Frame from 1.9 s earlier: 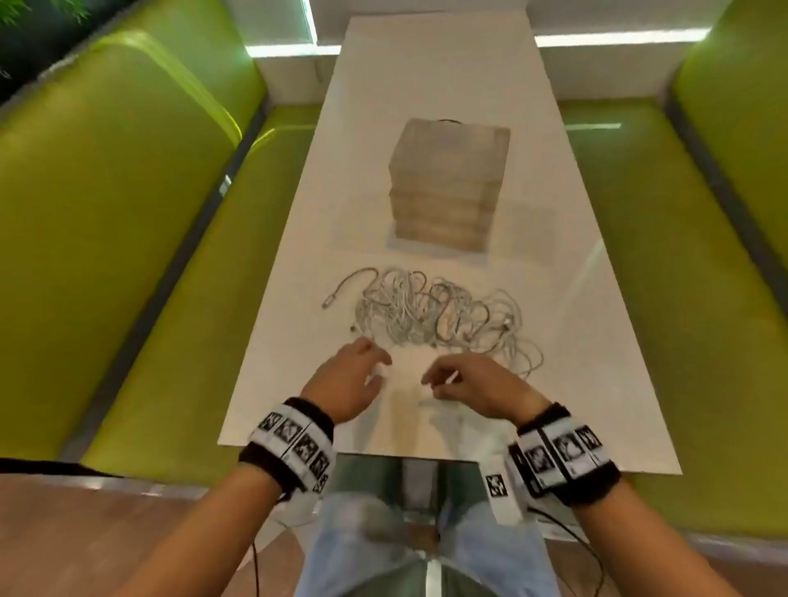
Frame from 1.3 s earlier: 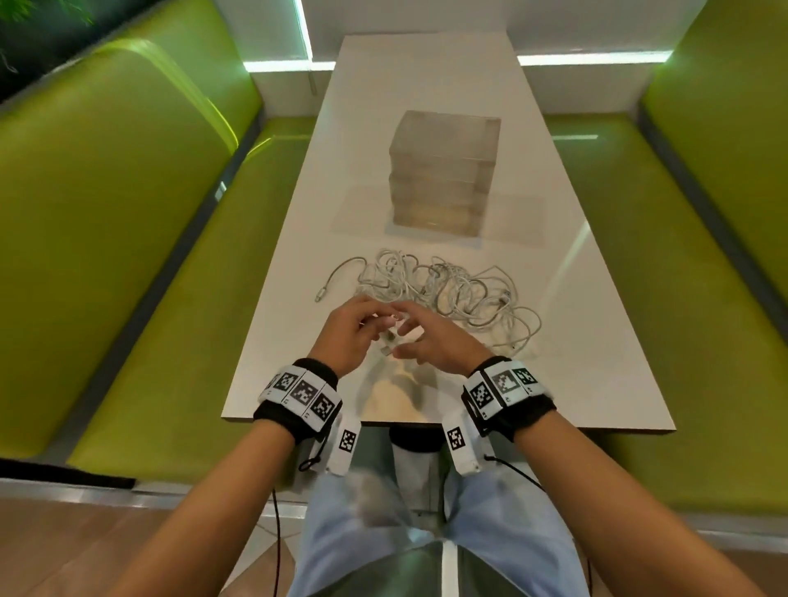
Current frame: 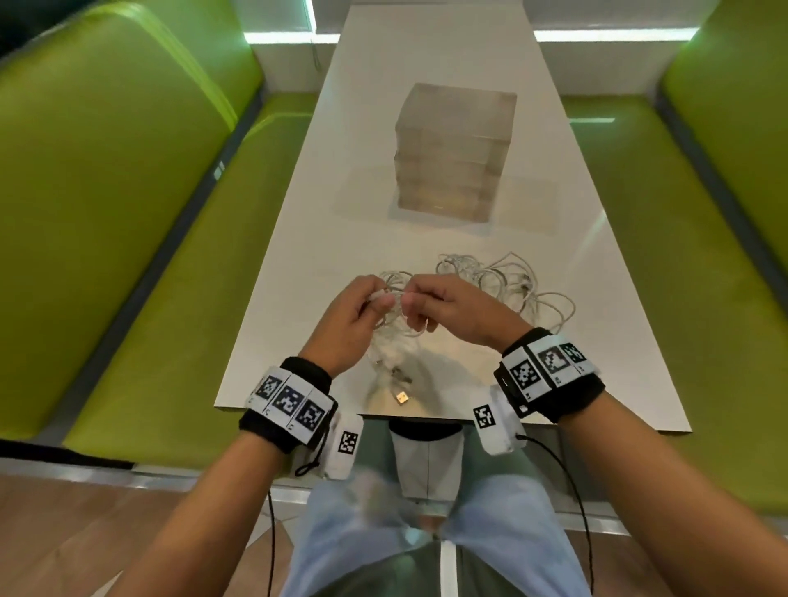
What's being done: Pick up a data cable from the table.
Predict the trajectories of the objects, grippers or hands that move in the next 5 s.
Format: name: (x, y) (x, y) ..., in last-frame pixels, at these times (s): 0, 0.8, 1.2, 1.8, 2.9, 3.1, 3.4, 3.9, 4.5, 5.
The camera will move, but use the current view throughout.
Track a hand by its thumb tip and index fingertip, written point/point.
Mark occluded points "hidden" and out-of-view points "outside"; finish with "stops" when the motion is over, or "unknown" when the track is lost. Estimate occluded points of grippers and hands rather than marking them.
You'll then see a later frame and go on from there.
tangled pile of data cables: (456, 295) (461, 279) (469, 289) (481, 289) (477, 283) (466, 287) (464, 279) (459, 284) (469, 268) (461, 276)
bunch of white data cables: hidden hidden hidden hidden (406, 285) (371, 263) (393, 273) (348, 239) (420, 281) (365, 274)
left hand: (393, 297)/(392, 304) (411, 286)/(395, 284) (414, 264)/(412, 280) (423, 267)/(427, 276) (423, 282)/(425, 307) (388, 255)/(390, 284) (419, 270)/(416, 281) (372, 223)/(373, 245) (441, 280)/(427, 303) (379, 278)/(383, 284)
right hand: (403, 299)/(406, 315) (407, 284)/(413, 286) (423, 310)/(433, 307) (413, 299)/(412, 298) (419, 288)/(424, 290) (429, 283)/(435, 290) (418, 284)/(419, 292) (435, 282)/(440, 292) (433, 290)/(436, 292) (431, 280)/(429, 283)

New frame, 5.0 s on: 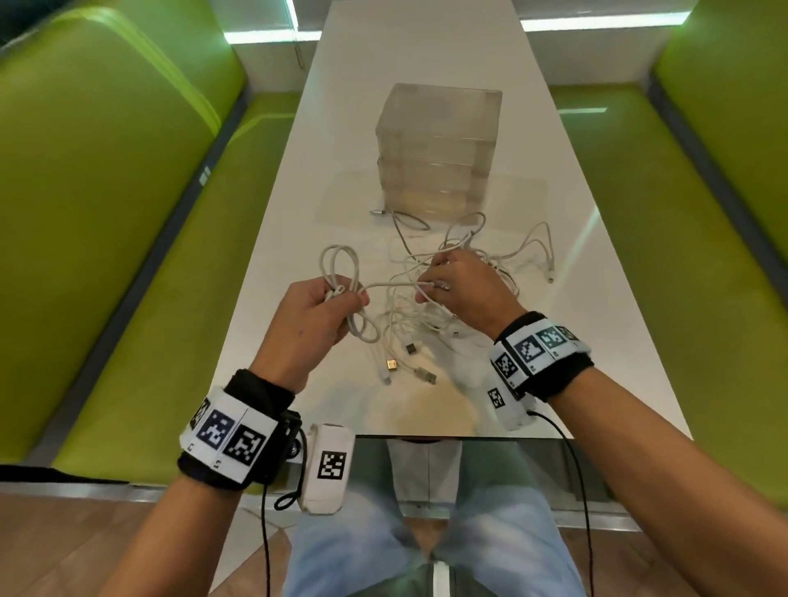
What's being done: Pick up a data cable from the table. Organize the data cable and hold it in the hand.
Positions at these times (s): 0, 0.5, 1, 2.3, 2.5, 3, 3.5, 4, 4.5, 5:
tangled pile of data cables: (446, 291) (443, 298) (457, 313) (457, 313) (457, 313) (457, 313) (462, 297) (462, 298) (466, 286) (473, 286)
bunch of white data cables: (346, 291) (331, 313) (386, 374) (375, 367) (358, 368) (339, 369) (378, 340) (359, 333) (287, 320) (347, 317)
left hand: (359, 296)/(363, 304) (344, 314)/(348, 322) (401, 389)/(401, 389) (370, 331)/(384, 331) (350, 309)/(371, 307) (345, 320)/(359, 334) (389, 326)/(398, 316) (351, 306)/(365, 309) (273, 275)/(294, 288) (358, 292)/(357, 318)
right hand: (417, 292)/(416, 294) (461, 305)/(447, 297) (413, 385)/(389, 322) (396, 440)/(375, 413) (409, 478)/(398, 482) (416, 374)/(419, 370) (400, 313)/(385, 310) (372, 382)/(371, 356) (393, 314)/(392, 319) (399, 328)/(397, 326)

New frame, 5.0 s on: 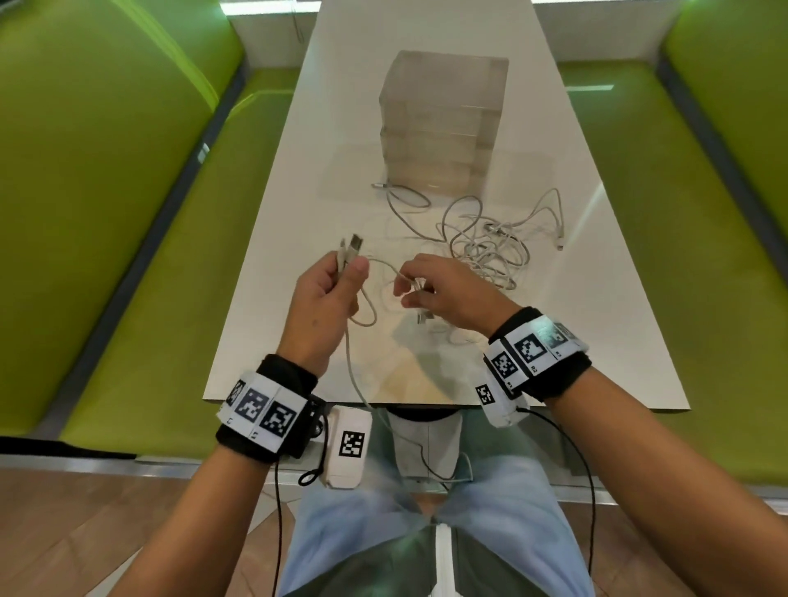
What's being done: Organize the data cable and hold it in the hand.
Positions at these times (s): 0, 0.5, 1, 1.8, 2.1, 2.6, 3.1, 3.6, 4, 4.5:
tangled pile of data cables: (478, 252) (475, 254) (476, 266) (477, 279) stops
bunch of white data cables: (351, 286) (370, 278) (259, 223) (385, 311) (341, 309) (331, 312) (357, 314) (376, 315) (403, 304) (377, 295)
left hand: (362, 258)/(362, 285) (388, 276)/(387, 273) (278, 199)/(286, 218) (409, 312)/(404, 318) (341, 273)/(351, 278) (319, 253)/(335, 274) (362, 279)/(373, 280) (383, 283)/(390, 288) (407, 283)/(419, 279) (365, 272)/(384, 273)
right hand: (402, 298)/(400, 296) (399, 281)/(391, 286) (436, 276)/(431, 278) (396, 302)/(389, 299) (414, 313)/(406, 300) (420, 405)/(385, 381) (516, 327)/(557, 363) (560, 247)/(570, 236) (418, 288)/(437, 282) (398, 310)/(401, 316)

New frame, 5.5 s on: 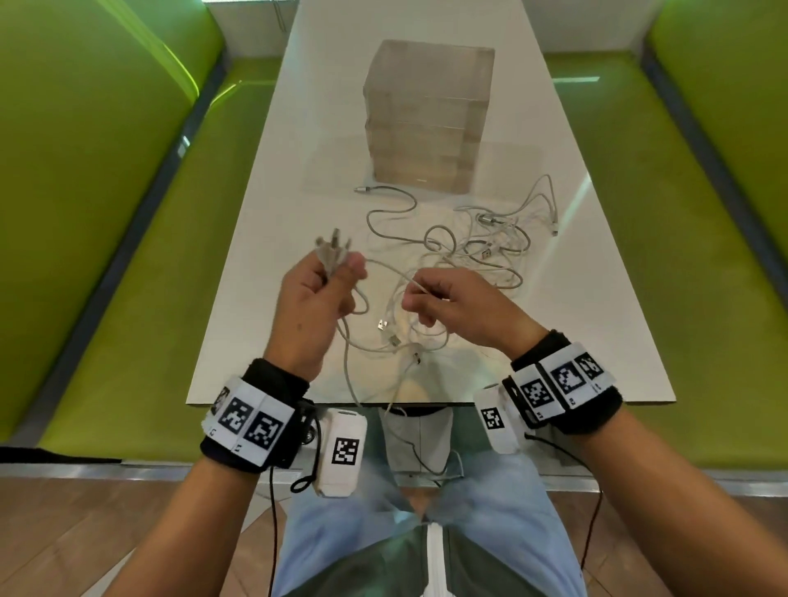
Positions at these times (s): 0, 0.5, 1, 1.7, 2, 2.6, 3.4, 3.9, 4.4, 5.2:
tangled pile of data cables: (456, 271) (447, 265) (439, 276) (445, 272) (428, 283) (441, 278) (435, 293) (441, 282) (435, 298) (446, 295)
bunch of white data cables: (342, 286) (362, 285) (304, 250) (392, 280) (303, 242) (391, 271) (303, 247) (405, 265) (309, 233) (375, 303)
left hand: (356, 254)/(358, 273) (385, 270)/(385, 284) (310, 229)/(319, 247) (411, 286)/(417, 295) (320, 226)/(316, 244) (412, 272)/(415, 277) (315, 236)/(313, 258) (408, 274)/(403, 281) (326, 230)/(323, 252) (395, 318)/(393, 324)
right hand: (406, 298)/(411, 310) (398, 301)/(401, 319) (420, 285)/(417, 297) (412, 272)/(398, 277) (427, 262)/(422, 269) (427, 271)/(409, 277) (436, 260)/(429, 257) (428, 266)/(417, 271) (449, 252)/(438, 244) (404, 323)/(372, 242)

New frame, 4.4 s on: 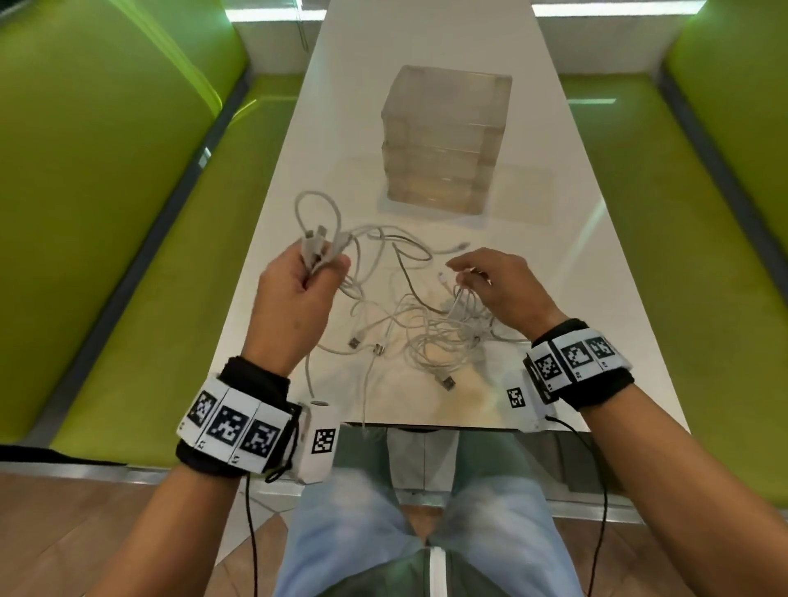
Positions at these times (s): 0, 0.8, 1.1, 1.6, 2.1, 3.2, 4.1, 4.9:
tangled pile of data cables: (446, 320) (457, 322) (458, 324) (474, 320) stops
bunch of white data cables: (324, 256) (386, 326) (358, 324) (334, 323) (327, 327) (358, 323) (372, 335) (407, 353)
left hand: (341, 253)/(337, 275) (405, 341)/(404, 347) (379, 306)/(382, 302) (352, 288)/(353, 307) (339, 292)/(356, 285) (353, 284)/(366, 304) (380, 308)/(408, 322) (420, 346)/(432, 359)
right hand: (461, 274)/(450, 266) (415, 348)/(386, 267) (424, 348)/(402, 274) (398, 413)/(387, 400) (416, 361)/(414, 326) (381, 370)/(389, 415) (458, 367)/(428, 366) (433, 328)/(427, 310)

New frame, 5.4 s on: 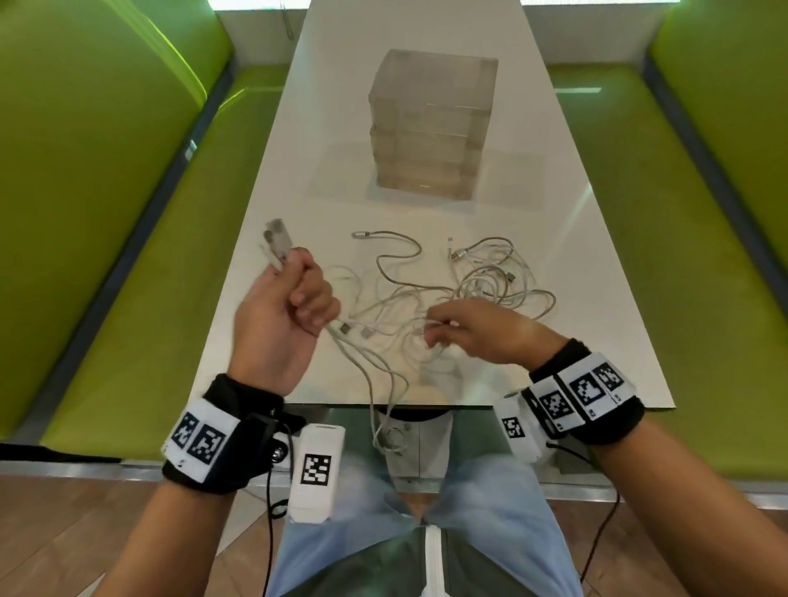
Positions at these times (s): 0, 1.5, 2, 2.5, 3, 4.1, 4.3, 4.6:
bunch of white data cables: (314, 302) (304, 286) (324, 291) (350, 310) (314, 311) (289, 288) (292, 287) (317, 297)
left hand: (295, 253)/(304, 265) (305, 240)/(326, 259) (334, 243)/(351, 270) (375, 282)/(377, 317) (327, 253)/(343, 285) (272, 216)/(296, 257) (290, 228)/(304, 255) (326, 257)/(334, 269)
right hand: (429, 331)/(430, 343) (427, 275)/(418, 277) (415, 406)/(419, 386) (421, 341)/(407, 280) (397, 394)/(374, 375) (426, 457)/(441, 458) (443, 484)/(440, 467) (425, 408)/(415, 384)

